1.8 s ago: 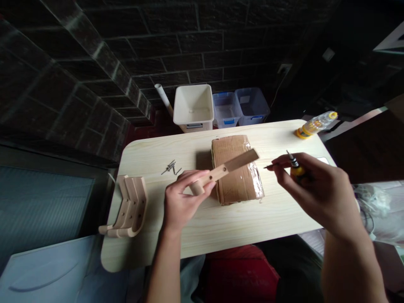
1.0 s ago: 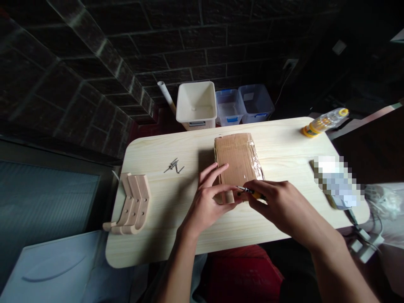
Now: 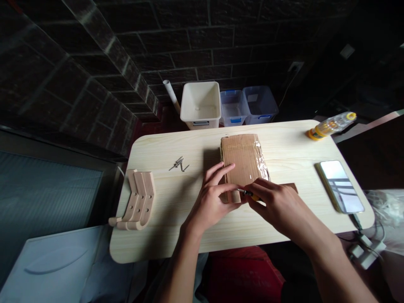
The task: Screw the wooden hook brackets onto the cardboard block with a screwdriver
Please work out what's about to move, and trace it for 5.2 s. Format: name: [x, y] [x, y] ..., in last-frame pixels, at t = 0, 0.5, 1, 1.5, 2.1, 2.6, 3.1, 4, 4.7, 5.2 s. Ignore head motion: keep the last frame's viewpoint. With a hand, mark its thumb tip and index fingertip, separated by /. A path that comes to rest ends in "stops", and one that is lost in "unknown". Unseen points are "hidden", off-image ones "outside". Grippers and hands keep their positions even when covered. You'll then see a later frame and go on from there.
right hand: [252, 198]/[242, 193] [247, 200]/[238, 193] [247, 199]/[238, 194] [247, 198]/[240, 196] [246, 199]/[243, 198] [247, 198]/[245, 199] [251, 201]/[246, 197] [254, 197]/[250, 199] [250, 198]/[245, 198] [251, 197]/[244, 195]

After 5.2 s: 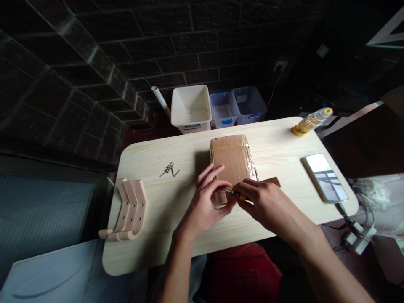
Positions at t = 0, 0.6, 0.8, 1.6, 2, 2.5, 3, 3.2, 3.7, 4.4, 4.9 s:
wooden hook bracket: [222, 197] [221, 198] [222, 198] [223, 197] [223, 197] [224, 196] [244, 192] [244, 192] [242, 193] [240, 197] [225, 197]
yellow and black screwdriver: [242, 196] [242, 197] [242, 196] [242, 196] [242, 195] [242, 194] [269, 180] [272, 178] [261, 175] [243, 183] [238, 191]
right hand: [238, 197]/[232, 195] [238, 198]/[230, 194] [239, 198]/[231, 195] [237, 196]/[233, 197] [240, 197]/[232, 196] [239, 196]/[232, 196] [267, 192]/[263, 175] [271, 184]/[266, 176] [261, 184]/[265, 162] [243, 196]/[238, 175] [242, 203]/[227, 178]

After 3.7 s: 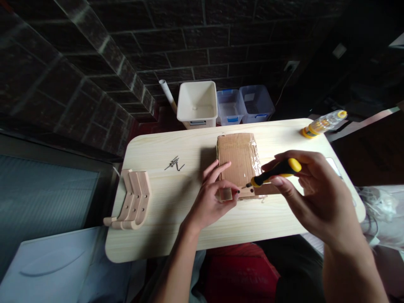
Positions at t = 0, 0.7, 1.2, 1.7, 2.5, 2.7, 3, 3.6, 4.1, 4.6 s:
wooden hook bracket: [247, 192] [245, 195] [229, 195] stops
yellow and black screwdriver: [273, 173] [253, 181] [248, 189] [249, 187] [246, 195] [245, 192] [239, 192] stops
right hand: [273, 183]/[278, 160] [251, 194]/[248, 172] [251, 201]/[238, 174] [251, 199]/[239, 170] [249, 208]/[235, 189] [249, 207]/[236, 183] [253, 205]/[234, 191] [256, 204]/[236, 190] [251, 209]/[238, 195] [253, 208]/[238, 192]

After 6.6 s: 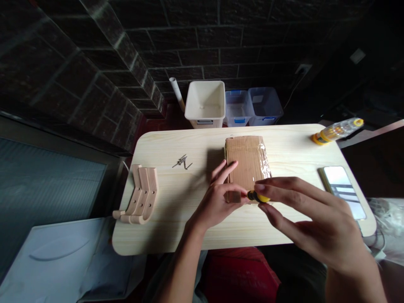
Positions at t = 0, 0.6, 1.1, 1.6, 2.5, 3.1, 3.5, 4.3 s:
right hand: [267, 210]/[257, 196] [268, 209]/[257, 195] [265, 212]/[253, 200] [266, 212]/[253, 201] stops

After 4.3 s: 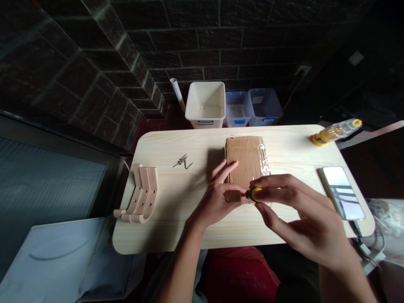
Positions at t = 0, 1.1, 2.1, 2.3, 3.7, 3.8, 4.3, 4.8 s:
left hand: [246, 198]/[246, 194] [246, 197]/[247, 195] [249, 199]/[247, 194] [250, 198]/[246, 195] [251, 201]/[248, 193] [251, 199]/[247, 195] [248, 198]/[246, 195] [253, 204]/[247, 191]
right hand: [262, 212]/[254, 201] [253, 211]/[241, 200] [262, 208]/[251, 200] [263, 206]/[252, 198] [262, 207]/[252, 199] [262, 208]/[252, 200] [264, 211]/[253, 204] [265, 209]/[255, 203]

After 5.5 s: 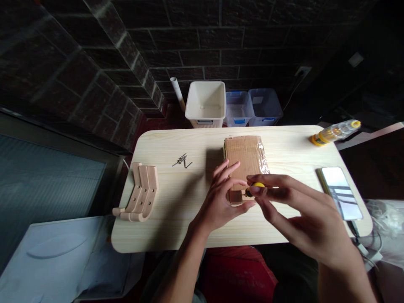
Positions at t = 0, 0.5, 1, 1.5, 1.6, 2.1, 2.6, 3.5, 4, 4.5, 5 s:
yellow and black screwdriver: [255, 188] [256, 187] [256, 187] [257, 188] [257, 188] [258, 194] [258, 194] [263, 196] [260, 196] [253, 194] [258, 193]
left hand: [252, 204]/[248, 185] [250, 200]/[248, 192] [254, 205]/[248, 188] [247, 197]/[249, 192] [247, 197]/[249, 192] [247, 198]/[248, 194] [247, 197]/[250, 192] [247, 197]/[246, 198] [247, 198]/[250, 191] [248, 199]/[251, 191] [248, 199]/[246, 198]
right hand: [263, 207]/[253, 200] [264, 208]/[254, 201] [264, 207]/[255, 200] [264, 206]/[256, 201] [266, 207]/[255, 200] [263, 204]/[256, 192] [266, 207]/[254, 192] [267, 209]/[263, 198] [253, 206]/[258, 196] [260, 206]/[242, 187] [260, 207]/[256, 193]

